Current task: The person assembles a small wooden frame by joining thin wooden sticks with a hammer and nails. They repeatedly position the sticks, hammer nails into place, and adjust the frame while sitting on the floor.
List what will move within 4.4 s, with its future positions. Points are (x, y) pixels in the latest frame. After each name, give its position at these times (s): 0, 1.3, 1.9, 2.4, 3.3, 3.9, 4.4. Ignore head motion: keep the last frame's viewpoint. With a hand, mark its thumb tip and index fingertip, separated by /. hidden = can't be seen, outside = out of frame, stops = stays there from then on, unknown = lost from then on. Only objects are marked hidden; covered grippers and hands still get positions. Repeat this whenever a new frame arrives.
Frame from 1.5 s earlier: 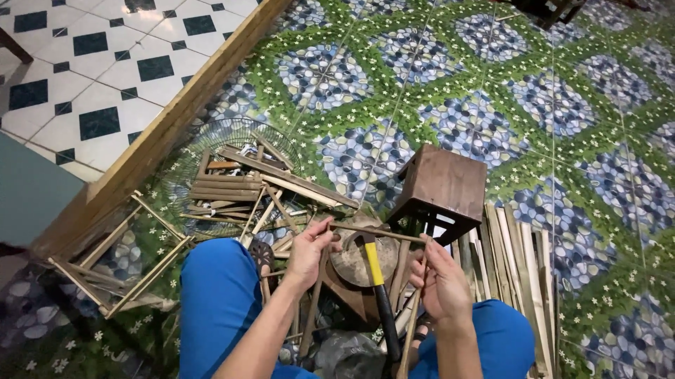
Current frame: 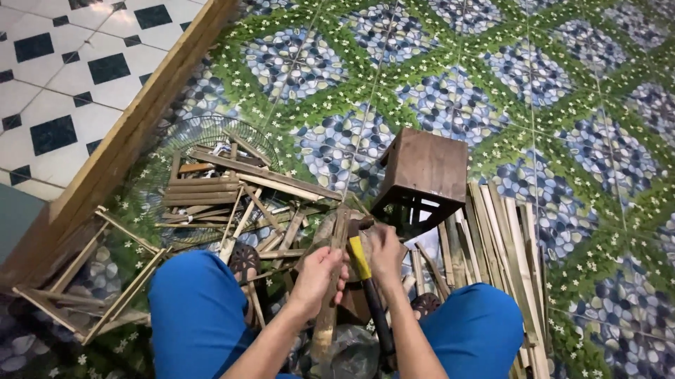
claw hammer with yellow and black handle: (364, 270) (387, 248) (377, 241) (370, 255) (362, 258) (371, 232) (393, 235)
left hand: (339, 253)/(346, 260) (333, 255)/(341, 266) (338, 267)/(340, 268) (329, 255)/(337, 268) (332, 253)/(340, 264) stops
right hand: (374, 236)/(373, 228) (380, 260)/(381, 254) (376, 258)/(374, 261) (350, 260)/(357, 251) (352, 260)/(352, 266) (369, 244)/(374, 240) (385, 243)/(390, 246)

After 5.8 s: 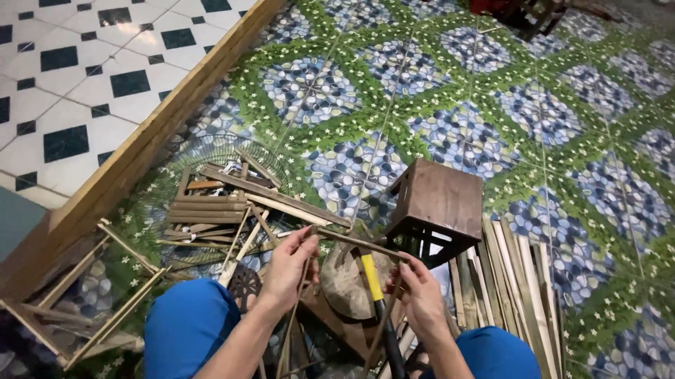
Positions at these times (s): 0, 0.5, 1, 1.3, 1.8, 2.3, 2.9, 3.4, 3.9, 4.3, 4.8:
U-shaped wooden stick frame: (356, 243) (366, 242) (370, 244) (385, 236) (381, 240) (372, 249) (365, 251) (358, 289) (367, 297) (368, 299) (366, 307)
left hand: (314, 240)/(313, 226) (317, 234)/(324, 233) (323, 235)/(324, 230) (337, 259)/(338, 252) (335, 283)/(338, 268) (343, 295)/(342, 288) (346, 294)/(338, 283) (328, 279)/(324, 261) (357, 270)/(370, 259) (356, 268)/(369, 260) (348, 283)/(358, 295)
right hand: (402, 265)/(397, 255) (415, 260)/(405, 251) (419, 257)/(410, 250) (435, 251)/(430, 254) (421, 259)/(423, 253) (402, 263)/(391, 277) (386, 269)/(378, 279) (365, 289)/(359, 265) (365, 279)/(355, 280) (364, 280)/(362, 287) (368, 271)/(366, 282)

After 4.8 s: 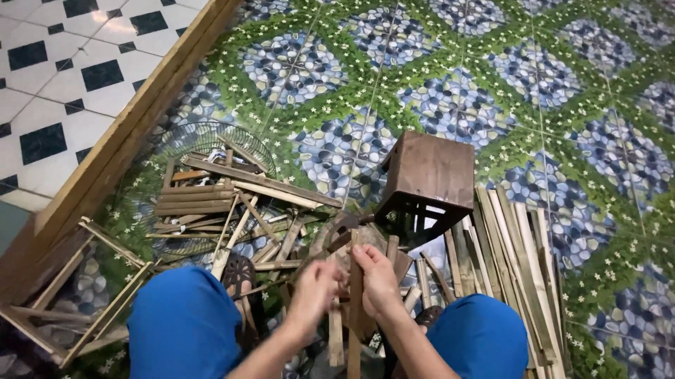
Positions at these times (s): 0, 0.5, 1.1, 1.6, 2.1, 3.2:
claw hammer with yellow and black handle: (350, 227) (362, 261) (388, 264) (367, 279) (375, 270) (356, 253)
U-shaped wooden stick frame: (354, 282) (339, 281) (335, 279) (337, 282) (336, 281) (341, 277)
left hand: (333, 259)/(344, 271) (339, 289)/(349, 300) (337, 289)/(345, 297) (338, 287)/(338, 303) (337, 290)/(343, 303) (330, 273)/(339, 288)
right hand: (354, 246)/(352, 257) (360, 265)/(373, 252) (384, 259)/(385, 270) (364, 286)/(369, 278) (369, 278)/(370, 275) (343, 260)/(348, 239)

